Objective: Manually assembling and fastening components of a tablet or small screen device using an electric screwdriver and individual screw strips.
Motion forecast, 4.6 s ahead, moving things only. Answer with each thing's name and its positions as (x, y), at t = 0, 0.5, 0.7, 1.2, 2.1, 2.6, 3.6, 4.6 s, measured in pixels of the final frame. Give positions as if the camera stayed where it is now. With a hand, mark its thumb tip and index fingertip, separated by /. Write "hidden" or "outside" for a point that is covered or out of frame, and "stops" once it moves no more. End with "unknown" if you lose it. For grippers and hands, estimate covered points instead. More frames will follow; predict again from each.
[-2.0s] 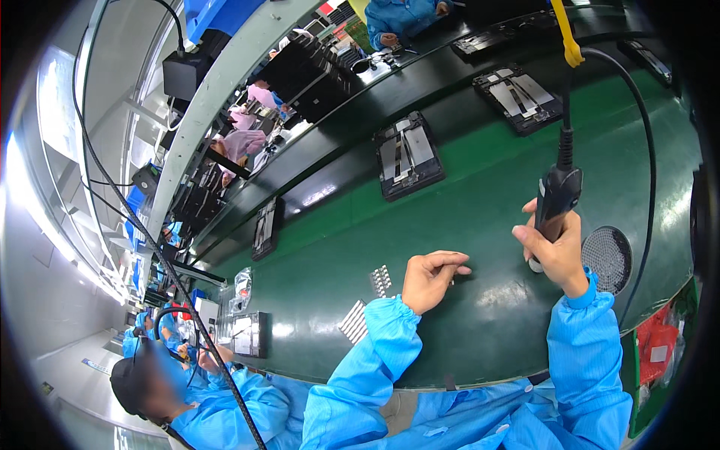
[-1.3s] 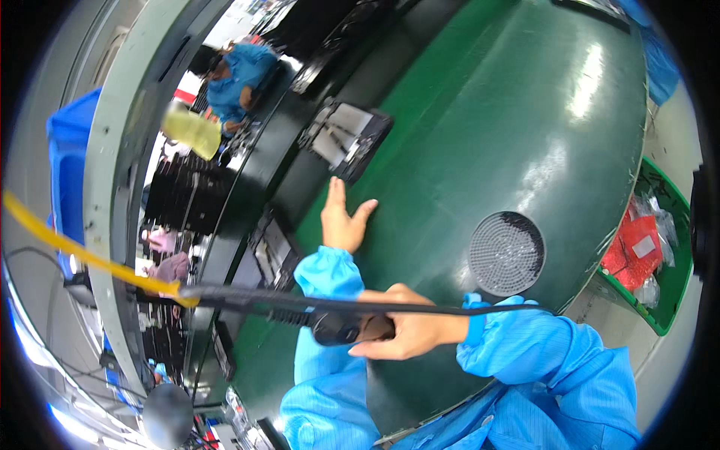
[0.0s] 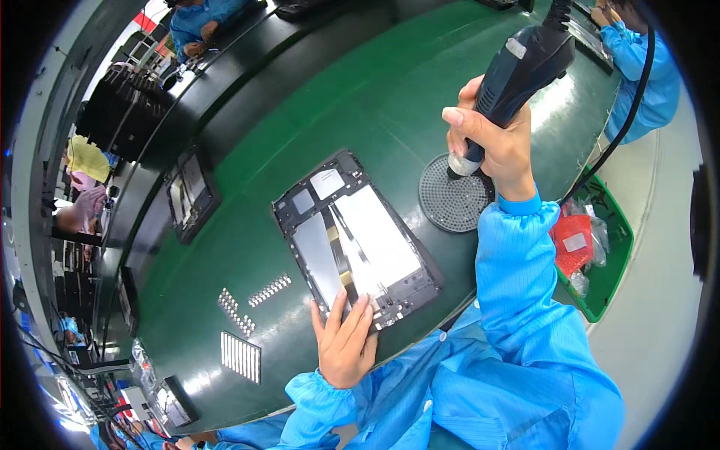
black electric screwdriver: (512, 84) (494, 90) (490, 94) (482, 97) (505, 99) (497, 110) (304, 149) (274, 160)
open tablet with silver battery panels: (356, 242) (366, 229) stops
left hand: (365, 331)/(367, 305) (387, 327)/(403, 308) (388, 327)/(402, 316) (339, 304)/(336, 298) (316, 270)/(316, 265) (300, 238)/(306, 231) (319, 230)/(320, 225) (317, 230)/(319, 224)
right hand: (449, 115)/(460, 99) (436, 121)/(449, 104) (433, 126)/(445, 108) (425, 135)/(436, 113) (453, 126)/(460, 98) (444, 134)/(451, 98) (272, 194)/(276, 165) (247, 210)/(253, 182)

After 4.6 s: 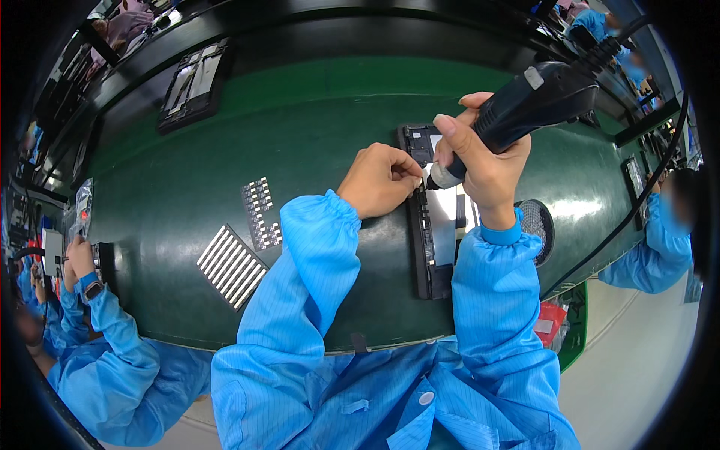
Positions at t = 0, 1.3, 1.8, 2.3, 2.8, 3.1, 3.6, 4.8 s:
black electric screwdriver: (515, 115) (519, 115) (610, 195) (597, 184) (596, 181) (598, 182) (595, 178) (518, 137)
open tablet with silver battery panels: (452, 210) (452, 210) (455, 213) (460, 236) (460, 238) (461, 238) (457, 238) hidden
left hand: (414, 183)/(415, 179) (413, 184)/(407, 178) (399, 188)/(393, 127) (407, 220)/(400, 156) stops
right hand: (442, 122)/(456, 105) (447, 126)/(463, 107) (576, 179)/(586, 174) (562, 171)/(572, 165) (560, 169)/(570, 164) (561, 169)/(571, 165) (560, 168)/(571, 163) (434, 159)/(451, 130)

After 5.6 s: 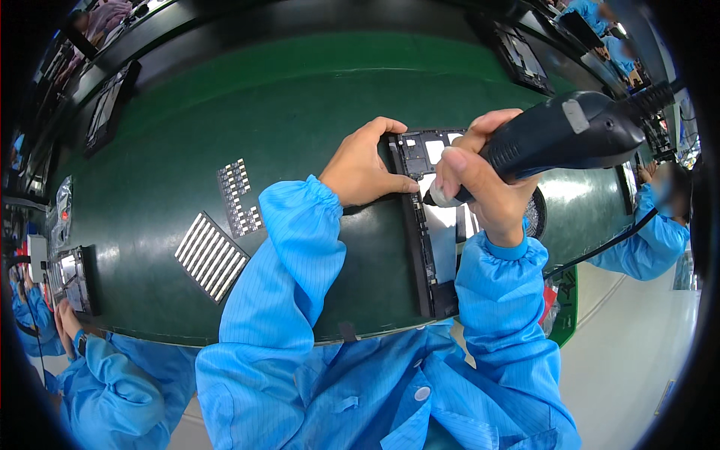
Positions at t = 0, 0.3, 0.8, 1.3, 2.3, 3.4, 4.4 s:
black electric screwdriver: (540, 139) (525, 137) (528, 148) (529, 160) (560, 157) (606, 170) (597, 157)
open tablet with silver battery panels: (450, 223) (449, 223) (447, 222) (447, 222) (451, 221) (468, 224) (342, 24)
left hand: (412, 189)/(400, 136) (412, 188)/(399, 136) (413, 189)/(399, 137) (412, 187)/(398, 136) (416, 191)/(399, 135) (417, 232)/(426, 207) (302, 77)/(299, 58)
right hand: (445, 153)/(469, 118) (433, 158)/(451, 123) (430, 167)/(452, 133) (431, 173)/(463, 134) (508, 151)/(521, 111) (599, 154)/(590, 155) (584, 154)/(579, 157)

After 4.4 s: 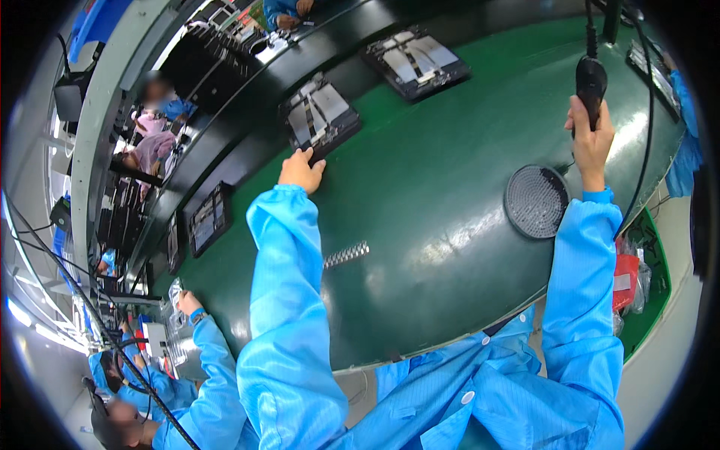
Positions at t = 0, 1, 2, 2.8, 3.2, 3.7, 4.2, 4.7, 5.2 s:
black electric screwdriver: (589, 90) (593, 101) (518, 119) (438, 162) (442, 158) (422, 159) (562, 101) (488, 109) (499, 105)
open tablet with silver battery panels: (319, 115) (295, 134) stops
open tablet with loose ribbon cable: (416, 62) (416, 62) (416, 62) (412, 58) (413, 61) (450, 67) (450, 209) (466, 238) (444, 237)
left hand: (318, 166)/(311, 151) (327, 274)/(316, 273) (343, 241)/(343, 236) (377, 114)/(355, 98) (358, 119)/(360, 100) (374, 124)/(368, 103) (427, 306)/(428, 279) (407, 277)/(382, 234) (455, 333)/(448, 287)
right hand: (573, 98)/(575, 102) (577, 102)/(577, 101) (500, 134)/(482, 116) (444, 185)/(436, 163) (450, 183)/(442, 164) (426, 197)/(433, 158) (507, 135)/(510, 108) (443, 131)/(460, 122) (454, 128)/(466, 110)

